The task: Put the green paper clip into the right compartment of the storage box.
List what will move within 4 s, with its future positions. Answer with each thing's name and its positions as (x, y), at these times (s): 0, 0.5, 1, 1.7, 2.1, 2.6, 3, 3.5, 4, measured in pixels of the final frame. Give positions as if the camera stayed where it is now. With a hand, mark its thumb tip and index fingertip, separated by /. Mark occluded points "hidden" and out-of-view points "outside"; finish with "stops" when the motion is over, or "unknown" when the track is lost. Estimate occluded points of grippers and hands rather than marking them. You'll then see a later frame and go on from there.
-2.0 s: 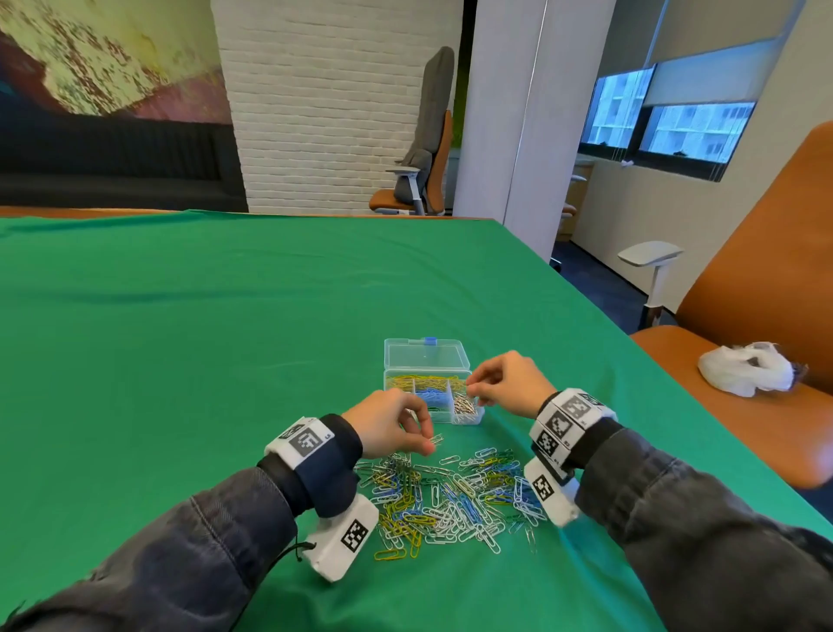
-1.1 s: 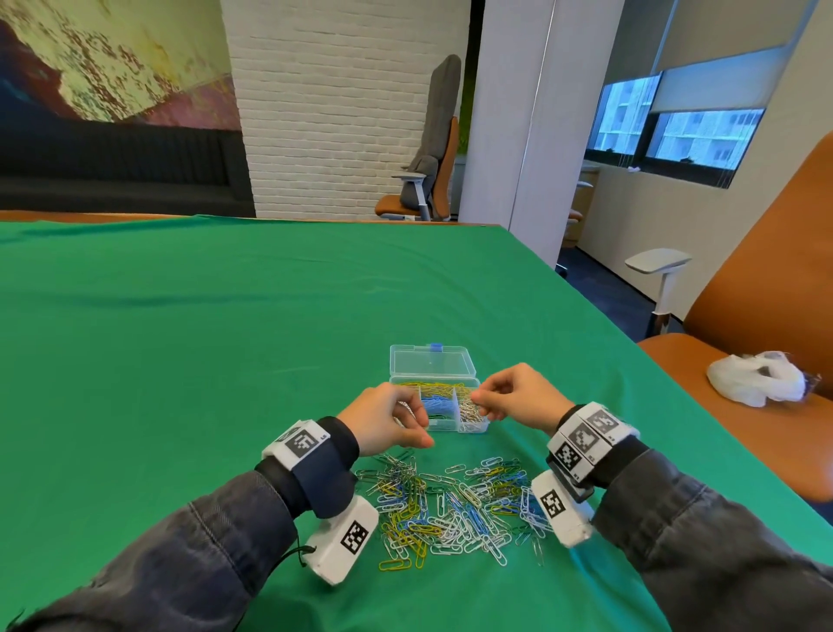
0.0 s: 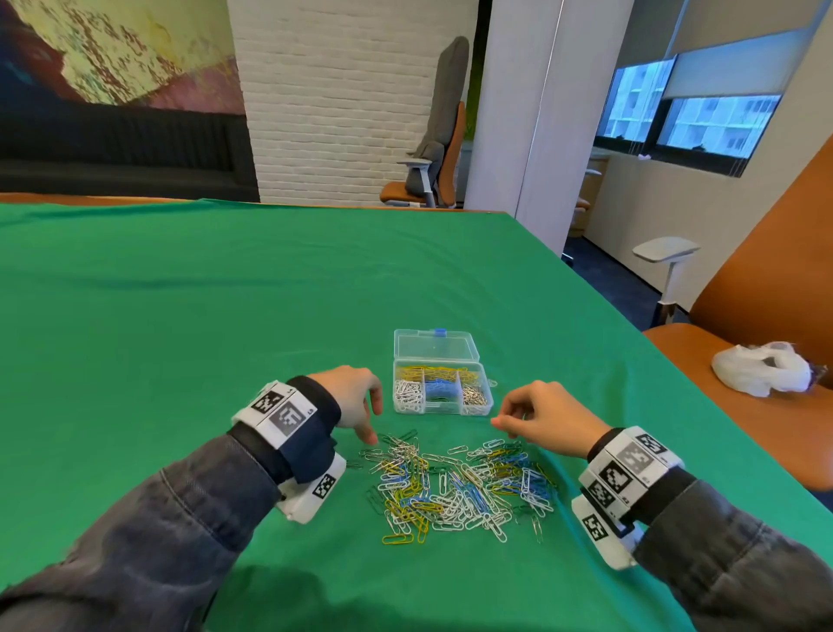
green paper clip: hidden hidden hidden (415, 414) (430, 393) hidden hidden hidden hidden
left hand: (377, 443)/(377, 413) (387, 445)/(386, 424) (383, 432)/(383, 423) (384, 428)/(386, 410) (409, 392)/(413, 376) (354, 450)/(349, 430) (359, 474)/(357, 461) (389, 436)/(397, 427) (410, 431)/(410, 417)
right hand: (490, 419)/(501, 430) (489, 426)/(502, 437) (427, 429)/(416, 423) (418, 420)/(419, 413) (433, 393)/(433, 392) (467, 393)/(466, 390) (428, 475)/(432, 465) (448, 472)/(442, 459) (451, 460)/(447, 459)

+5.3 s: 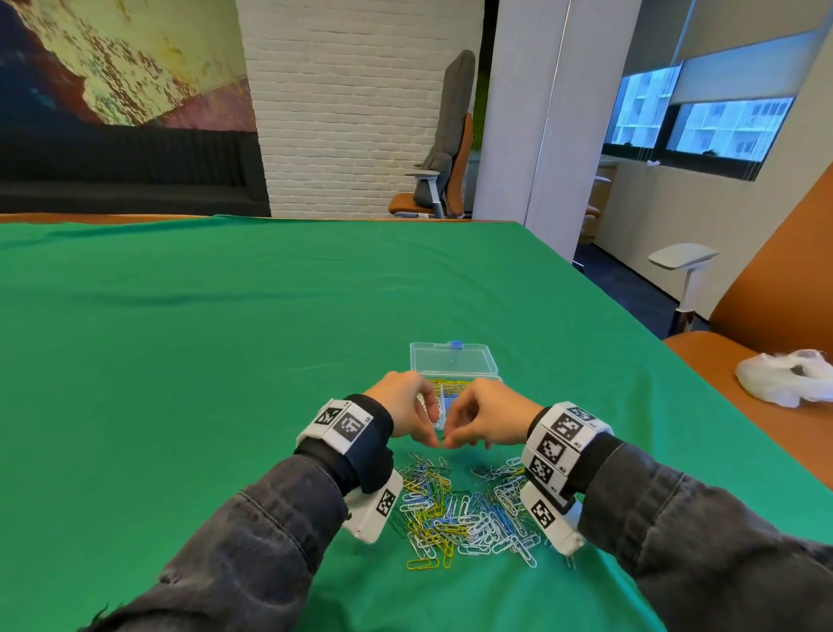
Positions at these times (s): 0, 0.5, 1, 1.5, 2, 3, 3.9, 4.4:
green paper clip: (442, 446) (442, 477) (465, 403) hidden hidden hidden hidden hidden
green paper clip: hidden hidden hidden hidden (437, 484) (448, 434) (469, 402) (450, 396)
left hand: (433, 445)/(432, 422) (422, 430)/(418, 416) (423, 425)/(418, 419) (430, 449)/(429, 434) (435, 487)/(436, 468) (445, 424)/(440, 417) (467, 407)/(460, 401) (428, 399)/(424, 399)
right hand: (443, 444)/(446, 440) (438, 476)/(442, 468) (468, 402)/(471, 400) (482, 436)/(481, 432) (455, 496)/(457, 485) (454, 449)/(449, 439) (471, 395)/(458, 396) (452, 393)/(451, 390)

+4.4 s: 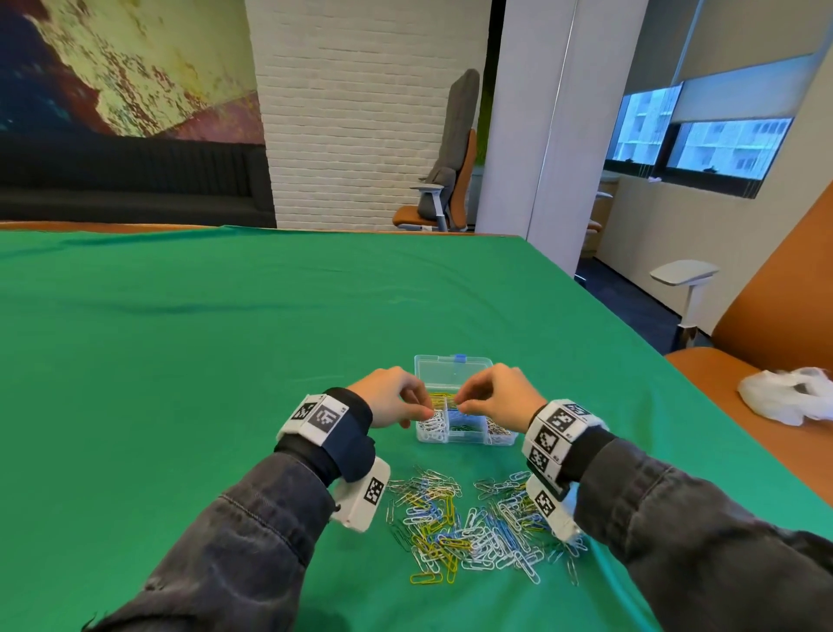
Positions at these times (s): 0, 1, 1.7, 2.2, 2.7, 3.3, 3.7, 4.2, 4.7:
green paper clip: hidden (396, 532) (396, 532) (396, 532) (395, 524) (414, 495) (467, 422) hidden hidden
left hand: (433, 412)/(429, 413) (423, 426)/(423, 423) (382, 431)/(395, 428) (386, 433)/(395, 431) (390, 428)/(393, 427) (390, 428)/(392, 429) (394, 431)/(394, 430) (411, 448)/(412, 442) (491, 471)/(492, 464)
right hand: (456, 407)/(455, 403) (470, 406)/(459, 403) (403, 542)/(397, 515) (402, 537)/(407, 521) (398, 522)/(397, 505) (411, 492)/(418, 488) (468, 418)/(469, 413) (489, 435)/(490, 436) (546, 446)/(550, 450)

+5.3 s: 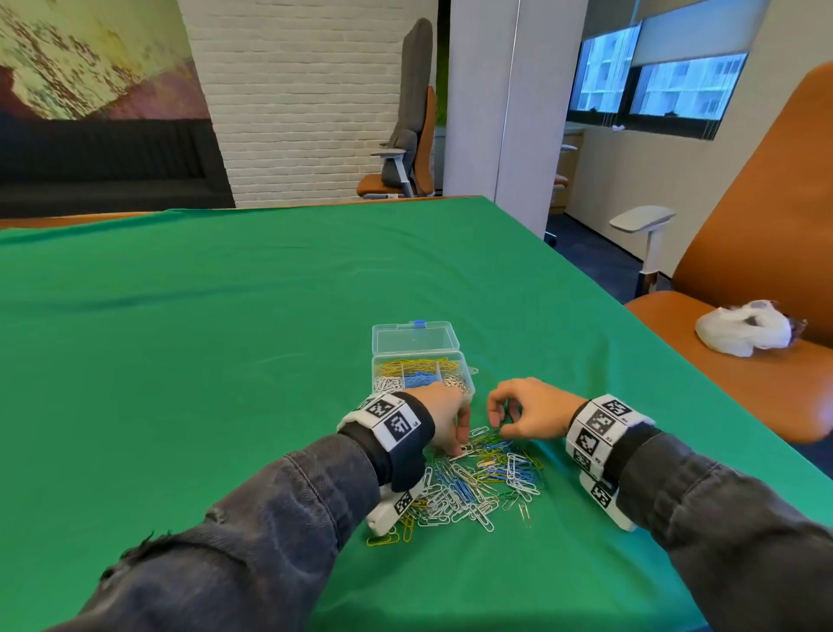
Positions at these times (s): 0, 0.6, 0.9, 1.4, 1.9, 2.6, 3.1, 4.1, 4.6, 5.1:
green paper clip: hidden (444, 433) (443, 430) (446, 423) (455, 416) (455, 413) (431, 389) hidden hidden hidden
green paper clip: hidden hidden hidden hidden hidden hidden hidden (494, 444) (473, 411) (469, 403)
left hand: (462, 451)/(462, 439) (452, 438)/(442, 417) (447, 431)/(444, 419) (450, 426)/(445, 417) (453, 418)/(450, 415) (454, 413)/(450, 412) (437, 381)/(419, 374) (449, 405)/(446, 399) (447, 418)/(448, 406) (470, 412)/(457, 403)
right hand: (503, 432)/(497, 428) (484, 414)/(481, 411) (478, 412)/(480, 414) (480, 409)/(478, 414) (478, 416)/(475, 410) (466, 414)/(471, 416) (465, 403)/(471, 414) (494, 446)/(496, 435) (476, 419)/(474, 412) (472, 404)/(473, 398)

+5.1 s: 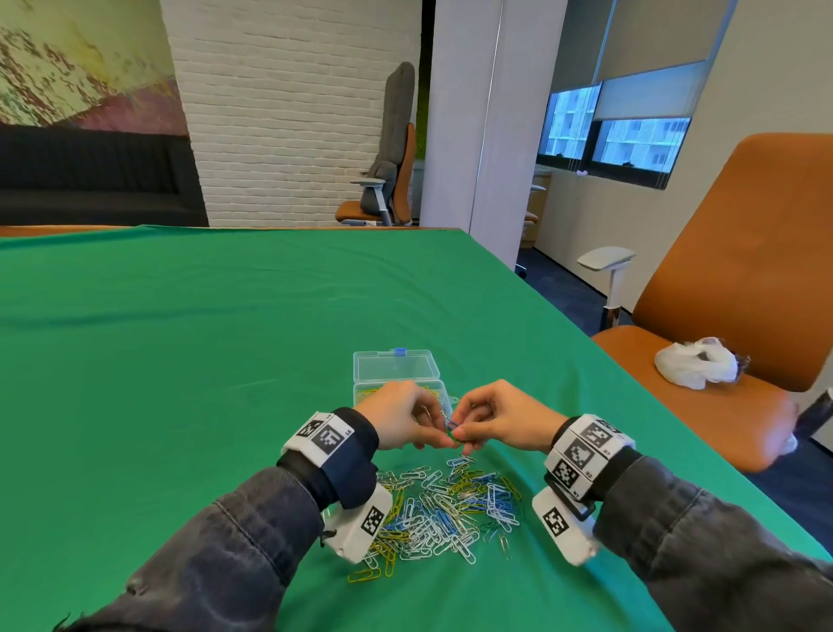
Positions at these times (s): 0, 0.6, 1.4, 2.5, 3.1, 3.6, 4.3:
green paper clip: (452, 433) (412, 411) hidden hidden hidden hidden hidden
green paper clip: hidden hidden (456, 457) (421, 430) (400, 397) hidden hidden
silver paper clip: hidden hidden (459, 464) hidden (409, 441) (409, 446) (415, 483)
left hand: (452, 442)/(440, 433) (413, 402)/(406, 406) (399, 387)/(400, 390) (380, 395)/(381, 393) stops
right hand: (454, 434)/(455, 428) (463, 468)/(461, 453) (459, 457)/(462, 451) (423, 430)/(423, 424) (404, 394)/(401, 392) (418, 458)/(406, 439) (409, 479)/(418, 474)

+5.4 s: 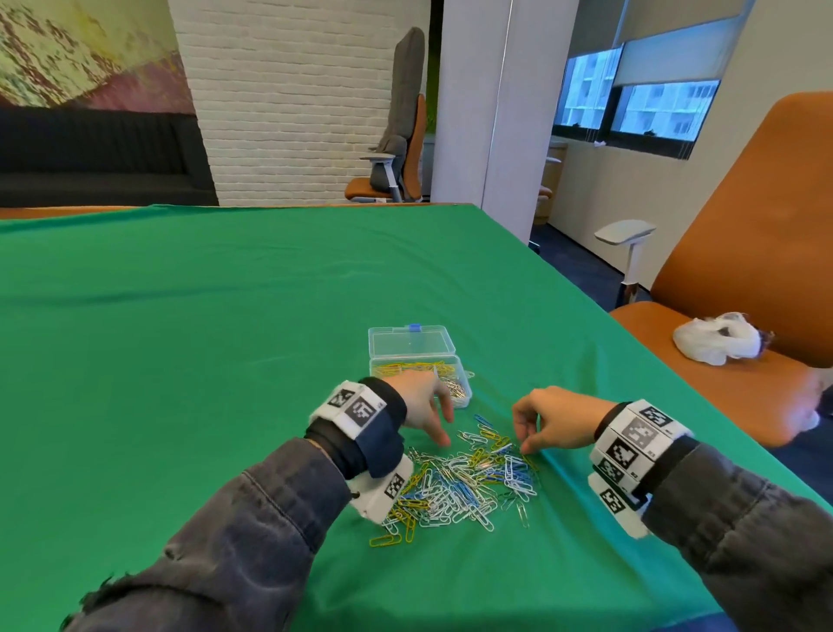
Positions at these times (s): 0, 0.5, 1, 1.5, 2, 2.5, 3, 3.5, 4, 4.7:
pile of mixed coloured paper clips: (458, 482) (469, 489) (447, 483) (440, 481) (431, 472) (463, 458) stops
left hand: (452, 445)/(450, 422) (495, 469)/(479, 447) (410, 501)/(386, 501) (413, 467)/(394, 471) (427, 450)/(418, 451) (455, 500)/(439, 510) (435, 450)/(432, 425) (439, 454)/(434, 442) (437, 440)/(436, 427) (437, 441)/(431, 428)
right hand: (521, 450)/(523, 442) (488, 466)/(493, 460) (504, 507)/(513, 506) (480, 479)/(487, 480) (447, 458)/(448, 456) (509, 407)/(522, 415) (482, 394)/(491, 402) stops

